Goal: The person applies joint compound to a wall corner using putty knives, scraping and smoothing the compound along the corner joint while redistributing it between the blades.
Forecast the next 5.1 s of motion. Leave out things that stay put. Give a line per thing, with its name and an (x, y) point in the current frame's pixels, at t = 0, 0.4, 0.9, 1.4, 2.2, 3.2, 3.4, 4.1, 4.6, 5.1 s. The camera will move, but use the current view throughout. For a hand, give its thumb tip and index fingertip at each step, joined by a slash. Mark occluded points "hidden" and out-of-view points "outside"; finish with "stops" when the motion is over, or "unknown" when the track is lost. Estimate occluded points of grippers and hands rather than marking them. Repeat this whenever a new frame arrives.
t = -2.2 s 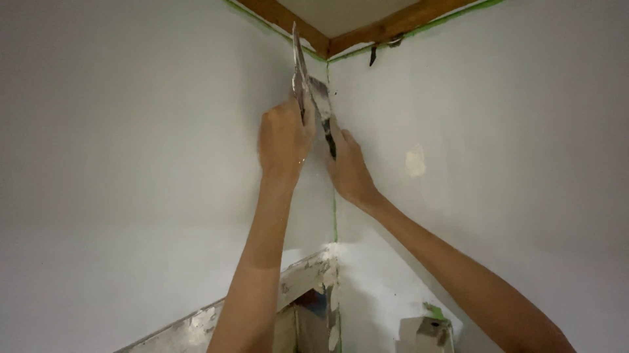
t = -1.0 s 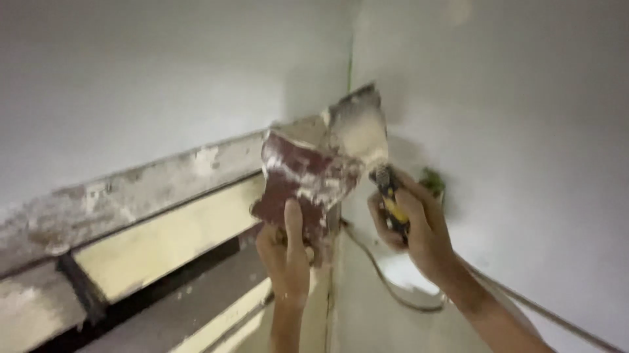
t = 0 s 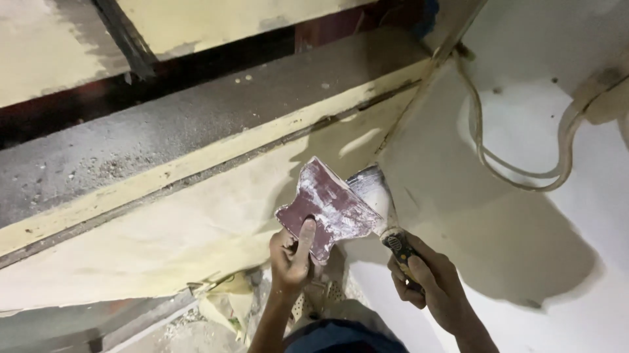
wide maroon plastic scraper: (324, 208) (333, 202) (335, 211) (332, 213) (336, 219) (354, 223) (353, 220) (344, 225) (342, 217) (336, 209)
metal putty knife with black-yellow handle: (387, 226) (386, 241) (386, 228) (412, 223) (404, 221) (399, 239) (398, 248) (399, 233) (390, 252) (406, 228)
left hand: (309, 227)/(319, 240) (315, 219)/(317, 239) (322, 222)/(328, 237) (319, 227)/(328, 243) (323, 233)/(333, 253) (340, 236)/(345, 253) (341, 231)/(347, 248) (330, 239)/(339, 254) (329, 231)/(338, 244) (335, 227)/(337, 232)
right hand: (410, 254)/(387, 240) (409, 252)/(387, 240) (413, 251)/(394, 236) (436, 241)/(418, 231) (408, 251)/(415, 222) (410, 272)/(410, 237) (410, 276)/(406, 242) (404, 260)/(413, 230) (398, 268)/(400, 244) (415, 255)/(412, 235)

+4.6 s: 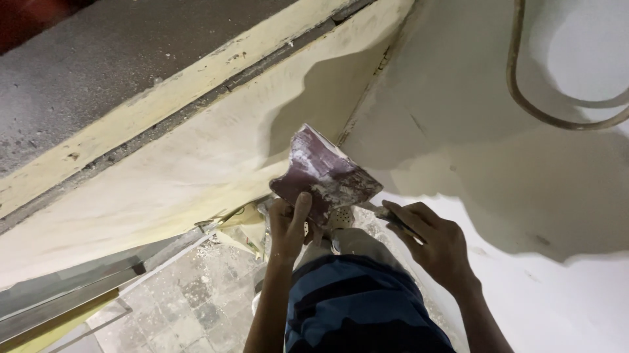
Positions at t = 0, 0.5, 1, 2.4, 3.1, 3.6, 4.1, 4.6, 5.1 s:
wide maroon plastic scraper: (322, 175) (314, 164) (332, 165) hidden hidden hidden hidden hidden hidden
metal putty knife with black-yellow handle: (381, 212) (401, 182) (372, 182) hidden hidden hidden hidden hidden hidden
left hand: (305, 194)/(319, 206) (314, 187)/(318, 190) (334, 187)/(331, 176) unknown
right hand: (390, 230)/(392, 202) (410, 216)/(409, 189) (375, 216)/(372, 189) unknown

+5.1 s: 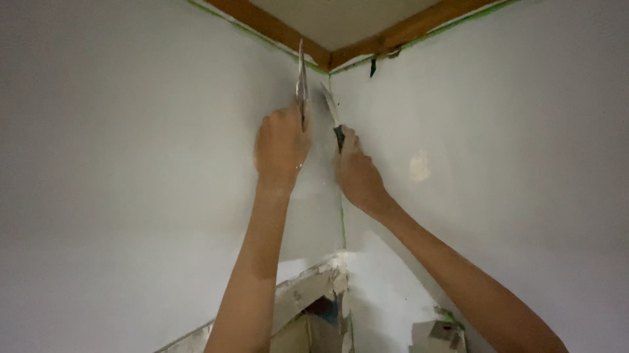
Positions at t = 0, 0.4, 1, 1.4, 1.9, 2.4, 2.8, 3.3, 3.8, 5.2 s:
wide maroon plastic scraper: (302, 83) (301, 84) (301, 86) (299, 85) (300, 87) (295, 91) (293, 232) outside outside outside
metal putty knife with black-yellow handle: (334, 120) (330, 125) (335, 135) (329, 126) (339, 136) (350, 171) (373, 243) outside outside outside
left hand: (308, 105)/(298, 118) (306, 104)/(297, 118) (307, 106)/(298, 117) (305, 107)/(298, 115) (308, 106)/(300, 119) (304, 108)/(296, 123) (290, 252)/(299, 294) outside outside outside
right hand: (338, 155)/(346, 128) (336, 162)/(343, 135) (337, 173)/(344, 146) (331, 164)/(339, 136) (340, 170)/(346, 144) (353, 199)/(362, 177) (397, 274)/(382, 261) outside outside outside

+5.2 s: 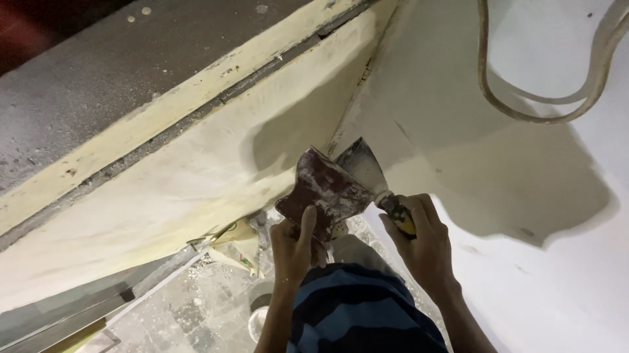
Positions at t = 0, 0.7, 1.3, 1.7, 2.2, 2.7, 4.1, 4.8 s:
metal putty knife with black-yellow handle: (379, 191) (385, 187) (375, 193) (375, 194) (382, 190) (392, 187) (371, 213) (384, 192)
left hand: (312, 210)/(324, 234) (297, 204)/(309, 228) (300, 194)/(305, 220) (303, 196)/(310, 218) (300, 198)/(308, 220) (303, 197)/(312, 220) (302, 197)/(307, 224) (310, 208)/(320, 234)
right hand: (382, 218)/(397, 205) (392, 214)/(402, 190) (386, 220)/(392, 194) (386, 220)/(393, 198) (391, 216)/(396, 190) (401, 213)/(407, 189) (379, 235)/(383, 211) (388, 215)/(402, 200)

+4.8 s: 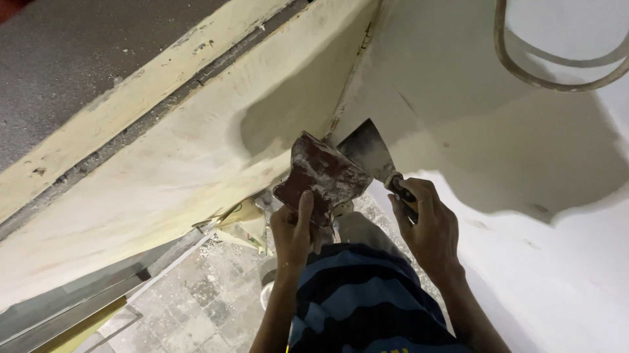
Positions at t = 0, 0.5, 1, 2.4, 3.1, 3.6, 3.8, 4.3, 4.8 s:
wide maroon plastic scraper: (320, 179) (330, 176) (328, 160) (327, 130) hidden hidden hidden hidden hidden
metal putty knife with black-yellow handle: (386, 174) (373, 197) (397, 172) (378, 135) hidden hidden hidden hidden hidden
left hand: (307, 194)/(319, 221) (317, 186)/(322, 214) (336, 179)/(340, 188) (326, 161)/(320, 136) unknown
right hand: (391, 198)/(405, 182) (395, 214)/(384, 200) (401, 196)/(398, 182) (394, 163)/(379, 146) unknown

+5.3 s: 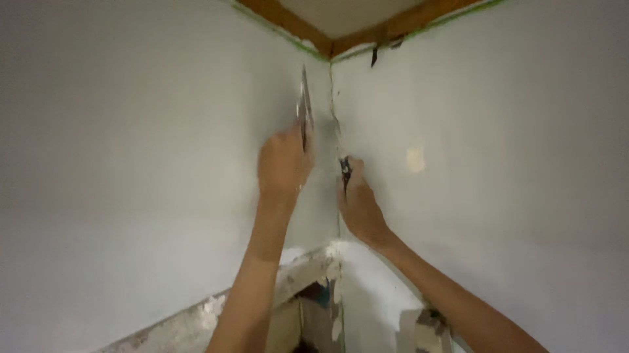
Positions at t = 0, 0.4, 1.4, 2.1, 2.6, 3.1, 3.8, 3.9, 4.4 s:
wide maroon plastic scraper: (304, 108) (307, 113) (307, 117) (305, 121) outside outside outside outside outside
metal putty knife with black-yellow handle: (342, 155) (338, 168) (340, 177) (351, 198) outside outside outside outside outside
left hand: (310, 128)/(300, 137) (314, 131)/(303, 143) (314, 134)/(304, 145) (310, 136)/(301, 140) outside outside outside outside outside
right hand: (340, 180)/(347, 162) (336, 193)/(344, 174) (341, 206)/(348, 186) (358, 223)/(364, 208) outside outside outside outside outside

